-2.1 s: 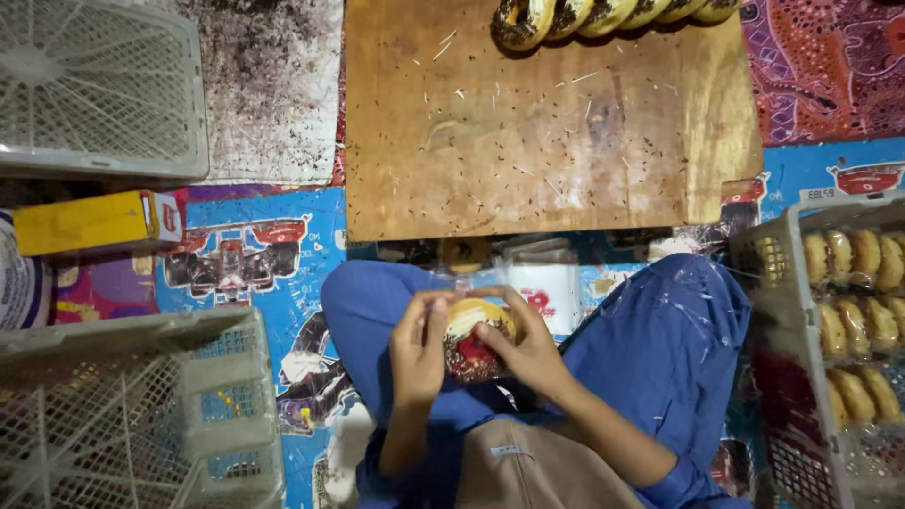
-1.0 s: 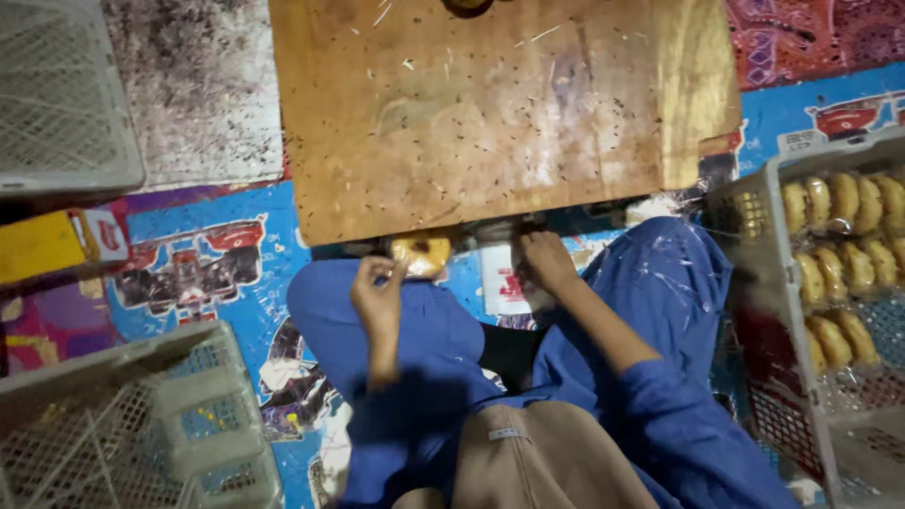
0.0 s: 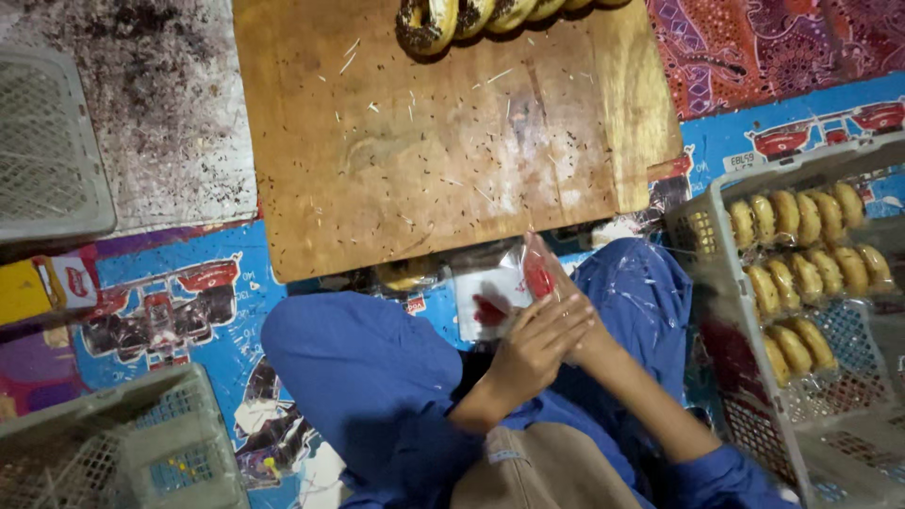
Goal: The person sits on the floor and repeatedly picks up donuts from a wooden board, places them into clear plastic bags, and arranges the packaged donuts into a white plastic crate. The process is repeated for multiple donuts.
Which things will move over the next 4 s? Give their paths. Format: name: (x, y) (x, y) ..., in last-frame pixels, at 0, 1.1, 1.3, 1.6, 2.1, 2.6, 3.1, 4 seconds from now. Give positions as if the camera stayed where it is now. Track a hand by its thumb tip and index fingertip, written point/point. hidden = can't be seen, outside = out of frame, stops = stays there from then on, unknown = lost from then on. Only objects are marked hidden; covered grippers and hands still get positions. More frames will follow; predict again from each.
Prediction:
chocolate and cheese donut: (426, 24) (403, 1) (372, 78) (425, 215) (418, 287) (517, 454) (524, 451) (443, 350)
clear plastic bag with red logo: (537, 276) (299, 224) (292, 207) (325, 211) (408, 284) (518, 470) (524, 469) (437, 353)
left hand: (564, 344)/(581, 323) (268, 251)/(287, 231) (268, 235)/(290, 212) (305, 225)/(324, 203) (404, 272)/(408, 232) (455, 310)/(462, 292) (495, 371)/(496, 362) (437, 376)/(370, 327)
right hand: (533, 299)/(528, 253) (434, 62)/outside (408, 132)/(404, 63) (462, 269)/(476, 199) (442, 319)/(462, 246) (500, 359)/(487, 341) (512, 390)/(485, 368) (445, 349)/(458, 286)

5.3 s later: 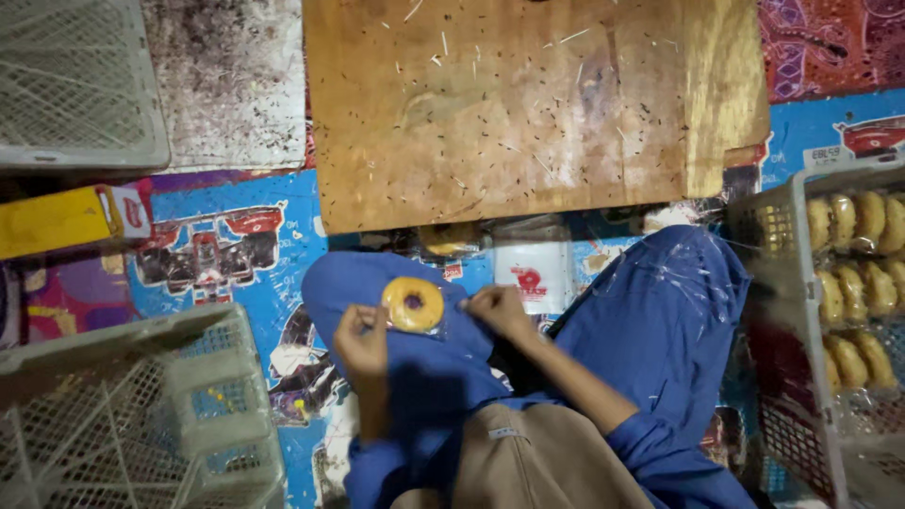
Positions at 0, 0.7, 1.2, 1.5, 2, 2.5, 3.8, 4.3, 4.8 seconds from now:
chocolate and cheese donut: (413, 304) (445, 242) stops
chocolate and cheese donut: outside outside outside outside outside outside (471, 237) (539, 413) (552, 405)
clear plastic bag with red logo: (414, 307) (445, 242) stops
clear plastic bag with red logo: (530, 277) (522, 276) (553, 283) (584, 257) (582, 204) (383, 171) (469, 265) (566, 487) (573, 454)
left hand: (385, 310)/(380, 320) (438, 232)/(425, 227) (555, 270)/(558, 273) (608, 323)/(627, 303) (575, 309)/(567, 259) (343, 191)/(363, 170) (459, 262)/(482, 205) (480, 338)/(512, 317) (523, 379)/(509, 379)
right hand: (466, 305)/(477, 311) (528, 263)/(527, 255) (575, 318)/(557, 292) (560, 296)/(551, 254) (545, 248)/(563, 182) (504, 197)/(487, 169) (498, 304)/(531, 243) (529, 387)/(515, 370) (558, 412)/(530, 378)

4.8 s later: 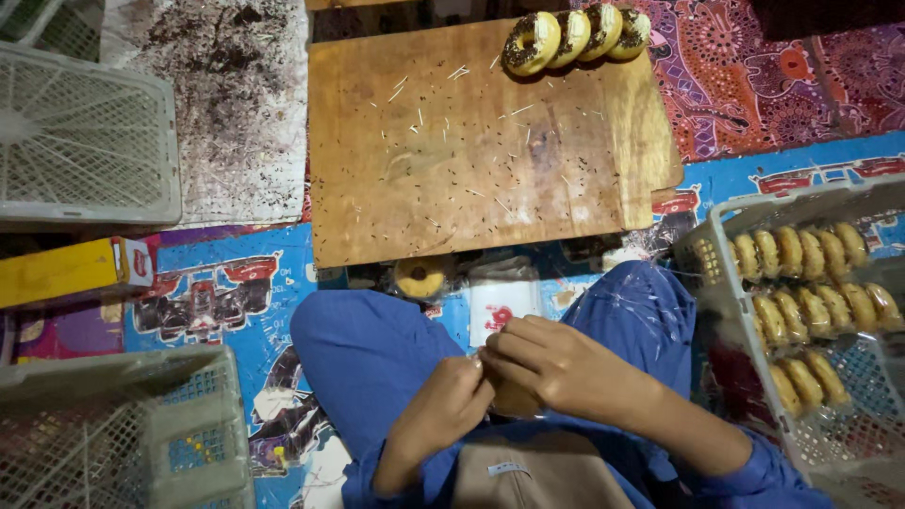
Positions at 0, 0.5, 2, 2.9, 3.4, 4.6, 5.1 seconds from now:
bagged sprinkle donut: hidden hidden hidden (439, 294) (396, 404) hidden hidden
bagged donut: hidden hidden hidden (444, 280) (381, 383) hidden hidden
chocolate and cheese donut: (420, 276) (420, 276) (420, 276) (441, 303) (414, 416) hidden hidden
chocolate and cheese donut: (515, 396) (404, 290) (399, 348) (441, 332) (435, 432) hidden hidden
clear plastic bag with red logo: (420, 277) (420, 277) (420, 277) (441, 304) (413, 416) hidden hidden
clear plastic bag with red logo: (515, 393) (402, 294) (400, 355) (440, 335) (429, 438) hidden hidden
left hand: (491, 381)/(480, 384) (362, 313)/(349, 279) (372, 355)/(370, 367) (440, 303)/(427, 279) (427, 436)/(366, 379) (531, 379)/(528, 320) (490, 342)/(464, 310)
right hand: (514, 389)/(488, 357) (606, 297)/(604, 266) (428, 363)/(433, 372) (432, 321)/(460, 281) (441, 457)/(395, 369) (837, 379)/(900, 358) (566, 319)/(563, 314)

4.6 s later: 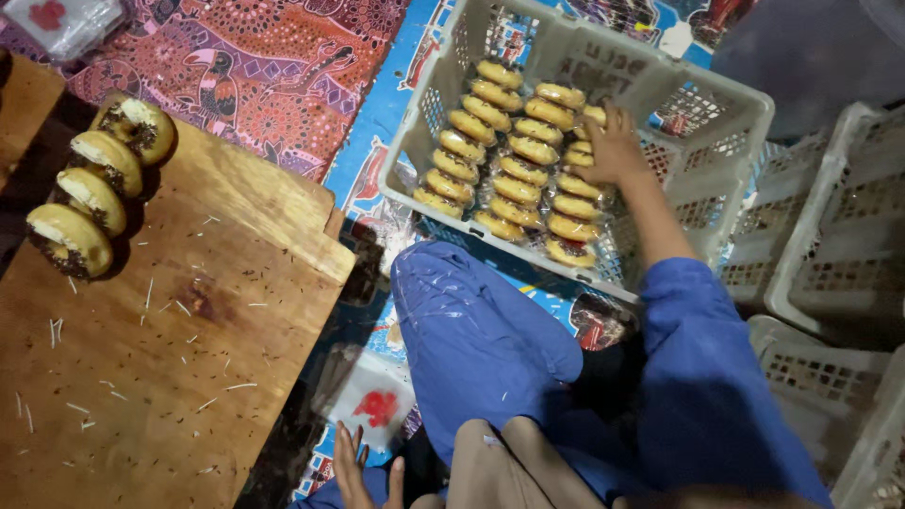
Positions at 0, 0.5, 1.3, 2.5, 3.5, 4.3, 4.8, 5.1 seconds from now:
chocolate and cheese donut: (69, 240) (69, 240) (69, 240) (69, 240) outside outside outside outside
clear plastic bag with red logo: (373, 404) (373, 404) (350, 413) (220, 497) outside outside outside outside
left hand: (398, 454)/(339, 427) (363, 426)/(319, 431) (341, 419)/(353, 407) outside outside outside outside outside
right hand: (567, 171)/(579, 116) (362, 389)/(360, 381) (379, 427)/(369, 422) outside outside outside outside outside

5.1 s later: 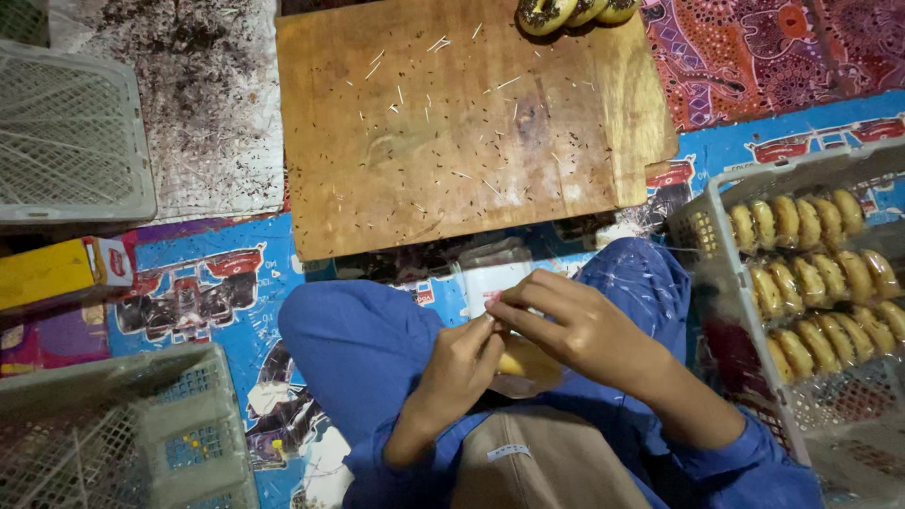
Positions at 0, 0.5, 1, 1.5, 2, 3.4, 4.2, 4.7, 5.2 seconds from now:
chocolate and cheese donut: (523, 362) (440, 318) (458, 301) (423, 338) (394, 323) hidden hidden hidden hidden
chocolate and cheese donut: (544, 13) (544, 13) (544, 13) (544, 13) (544, 13) (544, 13) (530, 42) (474, 165) (489, 276)
clear plastic bag with red logo: (522, 356) (439, 321) (458, 307) (425, 340) (396, 329) hidden hidden hidden hidden
clear plastic bag with red logo: (495, 279) (495, 279) (495, 279) (495, 279) (495, 279) (465, 248) (387, 241) (381, 228) (415, 267)
left hand: (499, 330)/(500, 326) (424, 318)/(428, 289) (417, 321)/(387, 287) (380, 299)/(385, 306) (369, 342)/(366, 353) (424, 241)/(443, 236) (332, 244)/(363, 222) (325, 237)/(359, 207) (377, 269)/(399, 230)
right hand: (523, 337)/(487, 299) (608, 261)/(643, 209) (455, 315)/(464, 270) (445, 273)/(442, 290) (450, 328)/(461, 328) (472, 324)/(440, 264) (534, 91)/(571, 43) (476, 196)/(493, 152) (490, 306)/(509, 254)

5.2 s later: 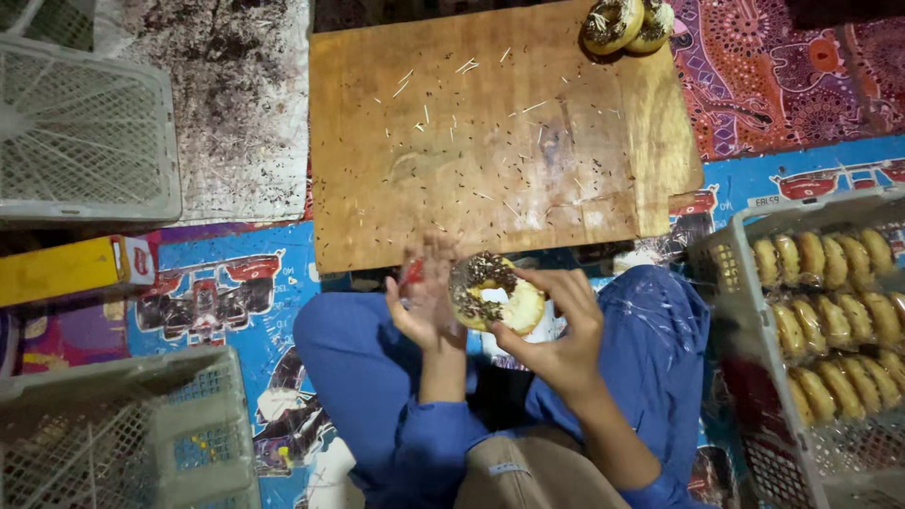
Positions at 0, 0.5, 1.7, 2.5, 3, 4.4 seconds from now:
chocolate and cheese donut: (498, 294) (481, 323) (506, 397) (464, 306) (443, 358) (448, 274)
clear plastic bag with red logo: (423, 279) (441, 289) (511, 389) (462, 316) (452, 367) (445, 284)
left hand: (385, 279)/(409, 241) (405, 284)/(413, 231) (490, 342)/(488, 343) (472, 381)/(396, 345) (408, 321)/(414, 335) (452, 298)/(443, 275)
right hand: (496, 322)/(518, 271) (479, 341)/(499, 283) (500, 345)/(484, 321) (464, 332)/(479, 283) (474, 301)/(456, 316) (514, 306)/(514, 298)

